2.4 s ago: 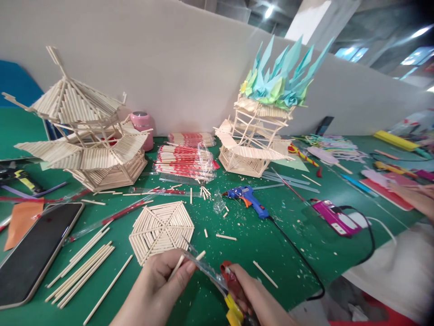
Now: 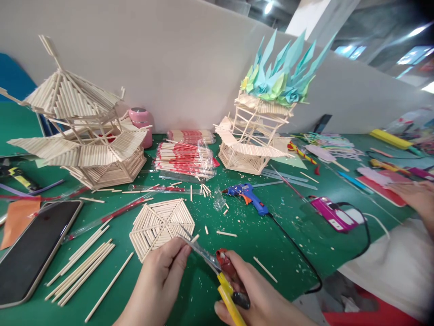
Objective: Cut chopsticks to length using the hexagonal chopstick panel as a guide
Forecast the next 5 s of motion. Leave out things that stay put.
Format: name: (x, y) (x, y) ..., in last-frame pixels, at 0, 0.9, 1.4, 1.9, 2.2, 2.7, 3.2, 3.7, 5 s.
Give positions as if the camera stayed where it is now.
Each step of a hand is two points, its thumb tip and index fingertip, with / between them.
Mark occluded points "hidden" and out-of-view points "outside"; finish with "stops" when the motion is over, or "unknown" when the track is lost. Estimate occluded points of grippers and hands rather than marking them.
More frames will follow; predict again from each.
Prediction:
red and yellow scissors: (223, 278) (241, 253) (231, 274) (224, 289) (224, 302) (222, 303) (235, 270) (244, 246) (243, 239)
trimmed wooden chopstick: (183, 252) (146, 274) (177, 253) (195, 248) (193, 250) (193, 250) (162, 265) (128, 282) (197, 213)
left hand: (192, 248)/(190, 268) (170, 226)/(169, 249) (190, 242)/(191, 256) (190, 256)/(194, 262) (189, 260)/(194, 261) (182, 262)/(194, 260) (177, 260)/(183, 264) (151, 228)/(154, 226) (203, 217)/(200, 223)
right hand: (220, 310)/(224, 281) (237, 272)/(237, 244) (226, 303)/(225, 279) (205, 285)/(205, 302) (201, 304)/(206, 314) (216, 315)/(209, 319) unknown

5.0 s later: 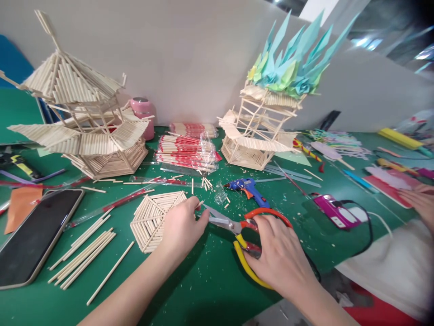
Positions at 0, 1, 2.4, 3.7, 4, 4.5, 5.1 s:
trimmed wooden chopstick: (199, 206) (154, 254) (132, 239) (131, 240) (129, 241) (128, 242) hidden
bunch of wrapped chopsticks: hidden hidden hidden (186, 156) (182, 159) (191, 156) (134, 258)
left hand: (204, 209)/(201, 215) (150, 204)/(160, 210) (133, 244)/(129, 242) (133, 242)/(130, 245) (131, 243)/(129, 248) (127, 247)/(126, 246) (103, 243)/(107, 236)
right hand: (245, 241)/(251, 221) (191, 271)/(193, 274) (198, 189)/(196, 185) (194, 162)/(194, 157) (195, 168)/(194, 163) (206, 162)/(206, 159) (124, 261)/(127, 259)

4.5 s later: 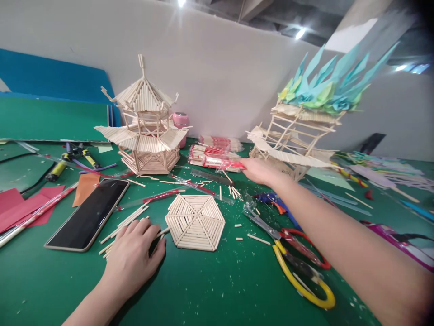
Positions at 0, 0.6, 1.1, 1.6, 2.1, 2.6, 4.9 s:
bunch of wrapped chopsticks: (222, 163) (175, 243) (158, 254) (151, 258) (154, 242) stops
red and clear chopstick wrapper: hidden hidden hidden hidden (192, 231) (232, 216) hidden
full-length wooden chopstick: hidden hidden hidden hidden (193, 231) (233, 217) hidden
full-length wooden chopstick: hidden hidden hidden hidden (193, 230) (232, 214) hidden
left hand: (163, 237)/(160, 237) (144, 227)/(145, 224) (143, 227)/(144, 224) (143, 226)/(145, 226) (166, 242)/(176, 224) (209, 228)/(210, 239) unknown
right hand: (236, 170)/(236, 168) (166, 245)/(168, 244) (161, 261)/(155, 261) (159, 262)/(161, 268) (213, 233)/(199, 233) (252, 203)/(237, 200) unknown

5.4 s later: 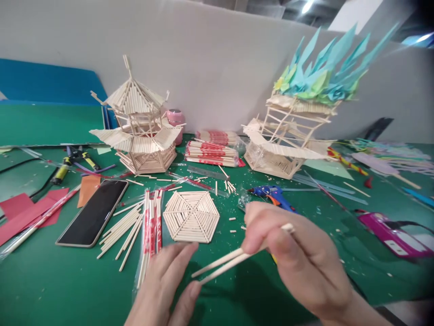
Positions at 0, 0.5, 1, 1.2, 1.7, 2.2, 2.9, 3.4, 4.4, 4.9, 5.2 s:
bunch of wrapped chopsticks: (152, 232) (152, 232) (152, 232) (152, 232) (149, 236) (157, 226) stops
full-length wooden chopstick: (243, 256) (201, 218) (198, 218) (196, 221) (109, 266) (155, 235) (160, 231) stops
full-length wooden chopstick: (237, 253) (204, 219) (201, 220) (198, 222) (109, 265) (156, 233) (162, 229) stops
pile of cut chopsticks: (123, 230) (123, 230) (123, 230) (123, 230) (123, 230) (123, 230) (127, 224) stops
right hand: (279, 231)/(251, 257) (190, 231)/(181, 247) (190, 227)/(184, 241) (189, 229)/(184, 244) (139, 266)/(134, 272) (157, 241)/(151, 251) (161, 237)/(153, 245) stops

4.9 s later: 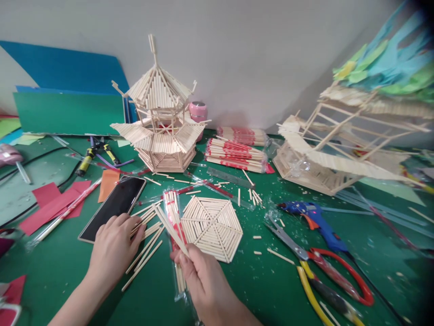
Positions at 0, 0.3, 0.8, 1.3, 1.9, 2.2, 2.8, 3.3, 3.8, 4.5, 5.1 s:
bunch of wrapped chopsticks: (176, 238) (176, 238) (176, 238) (176, 239) (175, 239) (176, 239) (187, 268) (180, 235) stops
full-length wooden chopstick: (180, 245) (180, 245) (180, 246) (180, 246) (179, 244) (180, 246) (202, 249) (222, 239) (215, 248) (240, 286) (238, 269)
full-length wooden chopstick: (182, 244) (182, 243) (183, 244) (182, 245) (183, 245) (184, 247) (214, 250) (228, 240) (250, 232) (287, 266) (287, 266)
short cut chopstick: (142, 266) (142, 266) (142, 266) (142, 266) (142, 269) (158, 256) (187, 244) (218, 222) (209, 224) (249, 260) (256, 250)
left hand: (145, 222)/(141, 224) (145, 224)/(142, 229) (142, 212)/(140, 213) (139, 214)/(135, 223) (151, 233)/(144, 240) (156, 254)/(152, 264) (195, 229)/(189, 237) (220, 210)/(212, 211) (206, 203)/(204, 205) (253, 243)/(249, 245) (259, 257)/(255, 270)
right hand: (181, 254)/(172, 259) (181, 254)/(172, 261) (181, 254)/(172, 259) (180, 255)/(172, 260) (181, 256)/(172, 260) (181, 256)/(173, 265) (211, 256)/(196, 277) (223, 249)/(208, 267) (244, 236)/(236, 251) (244, 231)/(237, 255) (259, 231)/(255, 237)

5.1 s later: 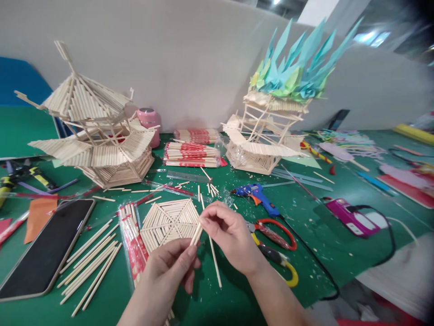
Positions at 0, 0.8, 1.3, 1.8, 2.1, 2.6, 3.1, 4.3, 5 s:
full-length wooden chopstick: (184, 261) (184, 262) (181, 262) (184, 258) (189, 261) (191, 261) (185, 287) (189, 274) (175, 268)
short cut chopstick: (194, 237) (196, 251) (194, 250) (193, 248) (199, 244) (201, 244) (200, 246) (202, 242) (231, 214)
left hand: (202, 243)/(202, 256) (196, 259)/(199, 275) (193, 260)/(193, 278) (195, 254)/(196, 269) (201, 249)/(204, 260) (203, 250)/(205, 262) (200, 246)/(206, 267) (198, 264)/(203, 275) (182, 267)/(185, 276)
right hand: (200, 220)/(199, 227) (205, 234)/(210, 242) (208, 233)/(211, 238) (220, 216)/(219, 224) (201, 239)/(193, 244) (200, 235)/(192, 246) (204, 223)/(199, 237) (208, 217)/(202, 228) (230, 197)/(221, 208)

